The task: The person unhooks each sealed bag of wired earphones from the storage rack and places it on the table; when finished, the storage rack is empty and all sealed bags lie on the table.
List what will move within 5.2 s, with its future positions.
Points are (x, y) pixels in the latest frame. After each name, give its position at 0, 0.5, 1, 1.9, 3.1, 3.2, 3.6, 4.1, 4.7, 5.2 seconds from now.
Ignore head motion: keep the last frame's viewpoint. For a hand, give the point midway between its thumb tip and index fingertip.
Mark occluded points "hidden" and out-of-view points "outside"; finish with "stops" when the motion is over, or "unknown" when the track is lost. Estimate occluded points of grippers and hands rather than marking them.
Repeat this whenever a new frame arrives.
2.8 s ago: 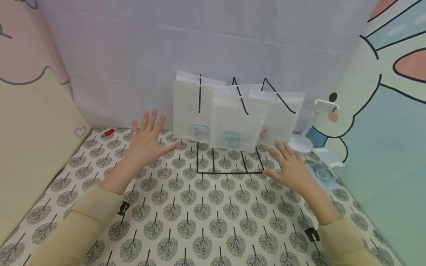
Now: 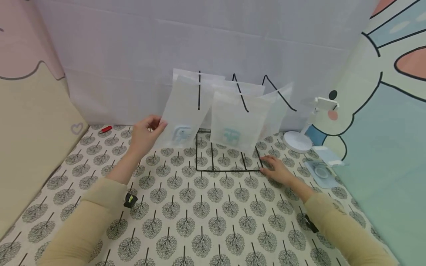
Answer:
sealed bag of blue earphones: (186, 113) (182, 117) (179, 123) (168, 136) (138, 155) (136, 158) (121, 166) (105, 166) (100, 169) (100, 169)
left hand: (164, 123) (162, 120) (162, 125) (147, 140) (117, 157) (116, 158) (105, 163) (89, 163) (87, 168) (87, 169)

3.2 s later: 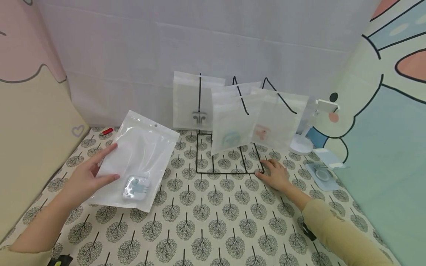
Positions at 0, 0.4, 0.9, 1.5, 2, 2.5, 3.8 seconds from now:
sealed bag of blue earphones: (136, 160) (121, 168) (106, 169) (100, 171) stops
left hand: (116, 160) (106, 165) (89, 165) (87, 170) (88, 172) (103, 150) (174, 111)

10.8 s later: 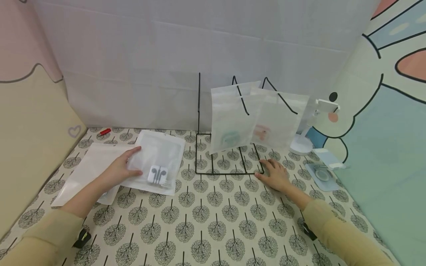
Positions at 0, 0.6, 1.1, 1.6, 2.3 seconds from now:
left hand: (140, 159) (142, 164) (143, 168) (148, 155) (206, 128)

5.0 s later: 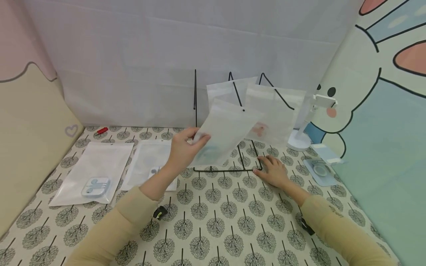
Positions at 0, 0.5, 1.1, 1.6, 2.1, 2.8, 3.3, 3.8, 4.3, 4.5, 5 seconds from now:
sealed bag of teal earphones: (223, 134) (213, 136) (184, 151) (151, 165) (129, 175) (124, 215) (128, 227) (142, 235) stops
left hand: (207, 136) (196, 137) (164, 141) (135, 160) (107, 176) (109, 205) (109, 220) (121, 230) (119, 237) (119, 239) (147, 188)

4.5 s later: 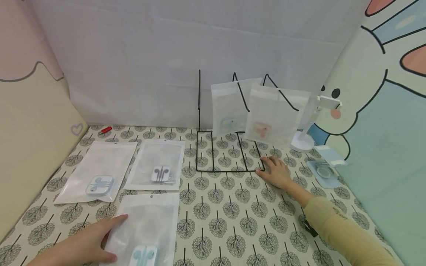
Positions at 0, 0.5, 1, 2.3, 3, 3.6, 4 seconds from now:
left hand: (122, 237) (150, 187) (187, 147) unknown

